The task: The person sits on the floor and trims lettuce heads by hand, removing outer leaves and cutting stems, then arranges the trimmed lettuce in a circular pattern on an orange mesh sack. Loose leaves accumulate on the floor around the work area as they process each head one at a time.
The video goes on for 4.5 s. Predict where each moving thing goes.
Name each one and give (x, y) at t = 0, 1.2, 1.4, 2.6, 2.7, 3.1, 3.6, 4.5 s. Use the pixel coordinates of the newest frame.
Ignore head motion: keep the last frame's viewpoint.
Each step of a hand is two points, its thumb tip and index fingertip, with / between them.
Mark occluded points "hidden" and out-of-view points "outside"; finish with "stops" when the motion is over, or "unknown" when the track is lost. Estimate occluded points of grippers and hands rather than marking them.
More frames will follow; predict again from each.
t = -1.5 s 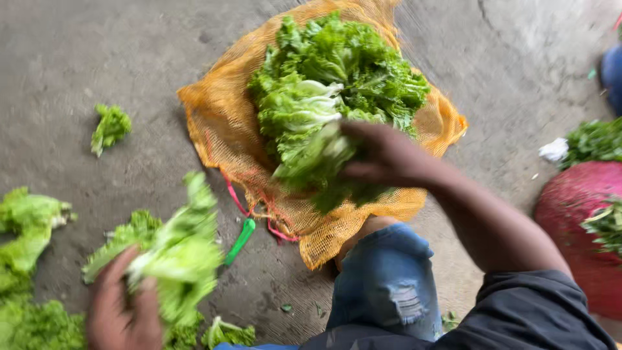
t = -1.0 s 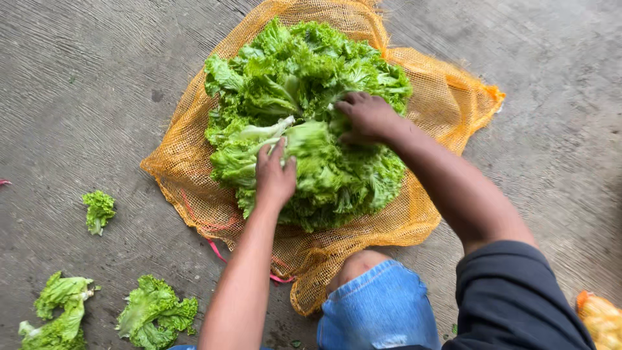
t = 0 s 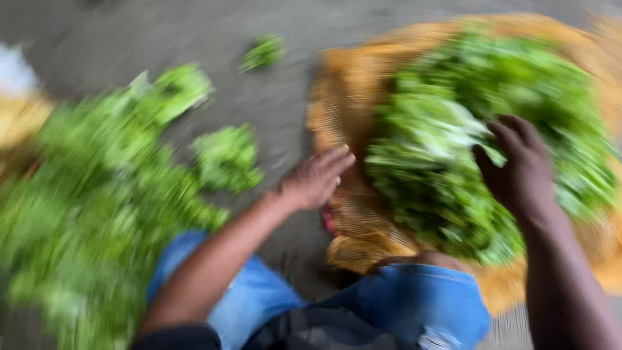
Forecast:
bunch of small lettuce heads: hidden (251, 255) (251, 255) (229, 246) (236, 260) (213, 266) (204, 283) (218, 233)
left hand: (333, 181)/(345, 157) (205, 289)/(188, 275) (202, 299)/(194, 291) (210, 284)/(200, 280) (205, 284)/(197, 281) (169, 307)/(155, 308) (194, 295)/(180, 297) (223, 267)/(219, 254)
right hand: (471, 148)/(485, 126) (271, 200)/(255, 196) (271, 237)/(260, 231) (214, 237)/(218, 228) (217, 255)/(219, 245) (201, 264)/(204, 254) (186, 283)/(189, 269) (225, 242)/(217, 234)

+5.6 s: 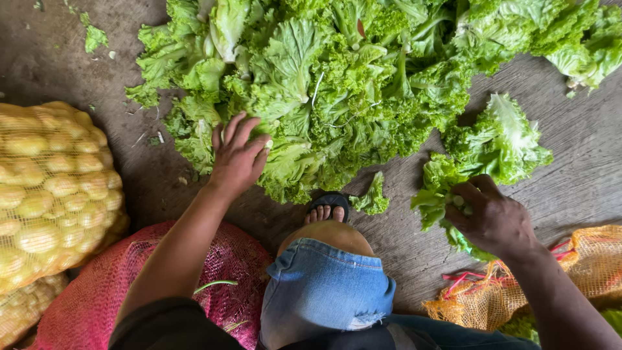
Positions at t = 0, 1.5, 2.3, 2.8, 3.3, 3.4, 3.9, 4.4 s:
bunch of small lettuce heads: (447, 209) hidden outside outside hidden hidden hidden hidden
left hand: (266, 150)/(269, 139) outside outside outside (461, 103)/(479, 68) (374, 71)/(377, 38) (321, 146)/(316, 131) (330, 190)/(327, 180)

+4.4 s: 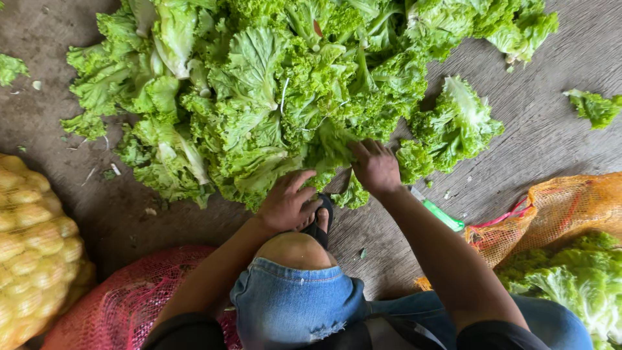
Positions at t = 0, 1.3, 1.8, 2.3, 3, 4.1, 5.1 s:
bunch of curly lettuce: (335, 148) (412, 203) (409, 192) (416, 187) (406, 186) (403, 175) (464, 169)
leafy lettuce head: hidden hidden hidden hidden (254, 161) (279, 164) (252, 169)
left hand: (316, 198)/(310, 188) (390, 189)/(395, 173) (389, 181)/(394, 168) (308, 123)/(314, 114) (162, 72)/(151, 54) (259, 153)/(260, 141) (288, 165)/(279, 148)
right hand: (355, 157)/(352, 143) (403, 196)/(403, 176) (404, 187)/(404, 169) (415, 169)/(417, 155) (394, 165)/(395, 144) (398, 165)/(401, 134) (467, 161)/(482, 136)

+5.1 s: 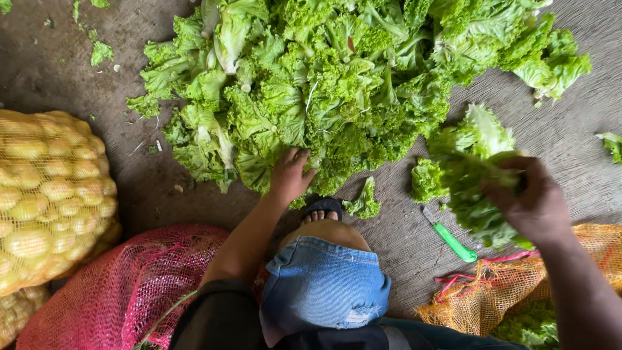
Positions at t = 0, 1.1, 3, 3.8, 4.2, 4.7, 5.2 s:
bunch of curly lettuce: (481, 194) outside hidden hidden hidden hidden hidden
leafy lettuce head: (277, 167) (589, 224) hidden hidden hidden hidden hidden
bunch of leafy lettuce: hidden hidden hidden (331, 64) (343, 130) (429, 158) (444, 217)
left hand: (311, 171)/(305, 154) (490, 197)/(559, 169) (263, 111)/(258, 97) (347, 108)/(353, 90) (367, 173)/(368, 144) (332, 117)/(336, 107) (384, 80)/(372, 47)
right hand: (485, 187)/(504, 165) (537, 225)/(561, 194) (542, 242)/(577, 220) (387, 183)/(392, 170) (377, 144)/(388, 134) (443, 159)/(449, 142) (484, 214)/(484, 182)

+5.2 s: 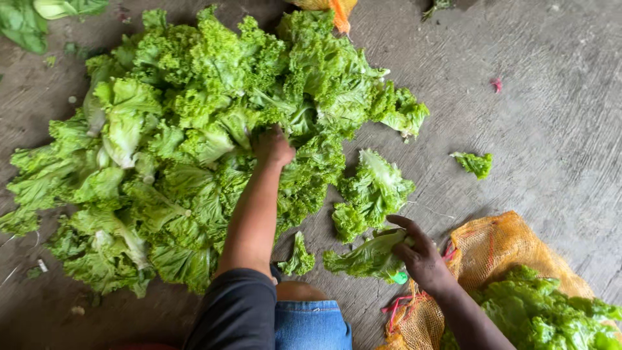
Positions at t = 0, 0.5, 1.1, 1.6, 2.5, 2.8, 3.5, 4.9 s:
bunch of leafy lettuce: (369, 258) (356, 223) (378, 256) (383, 273) (394, 275) (391, 255) (447, 328) outside
small pale-stemmed lettuce head: hidden hidden hidden (311, 159) (322, 156) (348, 165) (442, 268) outside
left hand: (290, 148)/(272, 123) (313, 205)/(305, 178) (306, 168)/(306, 161) (284, 188)/(273, 158) (305, 169)/(300, 155) (327, 174)/(325, 149) (418, 234)/(428, 225) outside
right hand: (398, 247)/(390, 219) (351, 215)/(348, 196) (387, 235)/(388, 228) (383, 255)/(385, 227) (393, 279)/(392, 255) (393, 266)/(395, 243) (443, 298)/(454, 263) outside

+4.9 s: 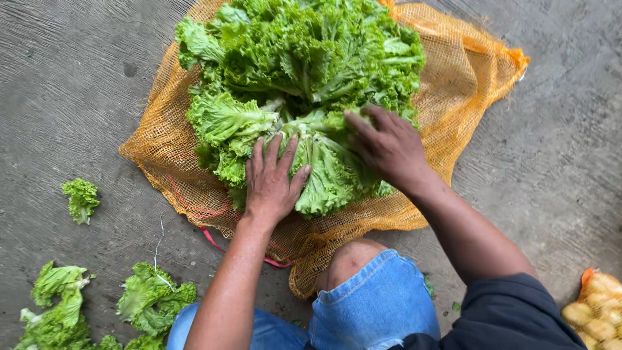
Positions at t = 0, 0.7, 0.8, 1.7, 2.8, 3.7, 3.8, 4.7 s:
left hand: (308, 170)/(294, 139) (300, 162)/(279, 130) (306, 160)/(286, 126) outside outside outside outside outside
right hand: (351, 145)/(350, 116) (319, 162)/(315, 134) (308, 153)/(307, 121) (181, 222)/(151, 210) outside outside outside outside

